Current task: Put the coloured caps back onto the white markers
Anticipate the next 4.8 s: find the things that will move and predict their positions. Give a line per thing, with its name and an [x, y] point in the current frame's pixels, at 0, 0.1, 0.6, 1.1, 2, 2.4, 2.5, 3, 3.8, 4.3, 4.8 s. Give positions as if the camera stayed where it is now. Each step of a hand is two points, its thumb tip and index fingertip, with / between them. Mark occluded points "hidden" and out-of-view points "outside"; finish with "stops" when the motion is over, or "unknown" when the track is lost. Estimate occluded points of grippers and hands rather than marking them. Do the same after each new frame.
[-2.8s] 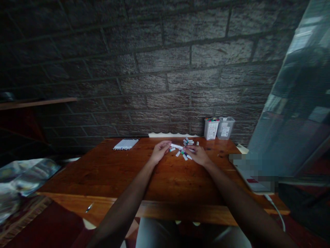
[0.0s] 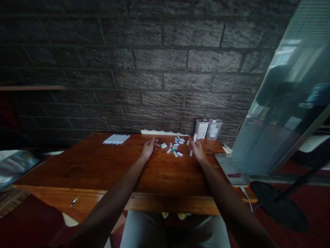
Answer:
white marker: [193, 145] [193, 144] [189, 143] [190, 144] [193, 145] [194, 146] [192, 143] [186, 145] [181, 145] [213, 111] [204, 118]
right hand: [189, 139]/[191, 144] [190, 139]/[190, 143] [187, 141]/[184, 142] [187, 140]/[186, 146] unknown

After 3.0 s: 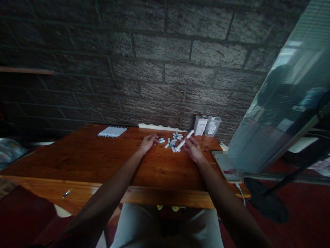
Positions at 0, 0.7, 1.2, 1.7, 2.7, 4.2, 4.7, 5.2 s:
white marker: [185, 141] [179, 140] [214, 108] [204, 115] hidden hidden hidden hidden
right hand: [185, 139]/[184, 137] [184, 141]/[184, 137] [218, 107]/[224, 104] [204, 113]/[204, 113] [202, 116]/[200, 116] [203, 117]/[201, 118] unknown

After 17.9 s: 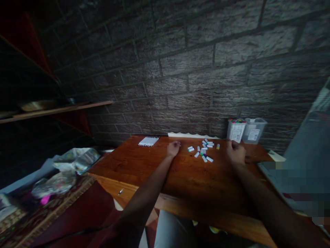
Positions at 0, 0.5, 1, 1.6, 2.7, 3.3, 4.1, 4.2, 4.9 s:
white marker cap with coloured end: hidden hidden hidden [211, 159] [210, 155] [207, 153] [208, 152] [207, 154] [201, 160]
left hand: [181, 142]/[183, 144] [161, 142]/[159, 141] unknown
right hand: [228, 139]/[225, 146] [224, 138]/[224, 148] [220, 141]/[219, 149] [207, 154]/[208, 156] [207, 156]/[206, 157] [204, 157]/[203, 153] [205, 154]/[201, 150] [205, 155]/[201, 152] [202, 162]/[199, 160]

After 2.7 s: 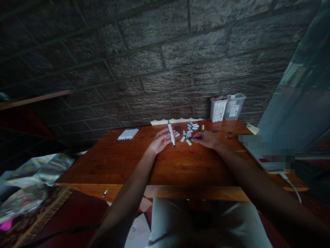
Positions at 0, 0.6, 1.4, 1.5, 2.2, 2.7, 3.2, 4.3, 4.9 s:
white marker: [172, 134] [170, 133] [169, 132] [169, 132] [166, 129] [170, 131] [175, 134] [184, 137] [195, 133]
white marker cap with coloured end: [195, 138] [191, 137] [192, 136] [192, 138] [187, 145] [183, 137] [180, 144] [185, 147] [194, 141]
left hand: [171, 134]/[172, 129] [170, 134]/[171, 128] [168, 131]/[168, 127] [167, 131]/[168, 127] [166, 130]/[164, 126] [169, 132]/[168, 127] [175, 136]/[174, 130] [186, 143]/[186, 138] [188, 135]/[188, 136]
right hand: [192, 139]/[192, 140] [189, 141]/[188, 138] [190, 138]/[186, 134] [190, 139]/[185, 137] [188, 147]/[185, 145] [185, 140]/[184, 138] [184, 145]/[182, 143] [186, 137]/[184, 127] [196, 132]/[194, 129]

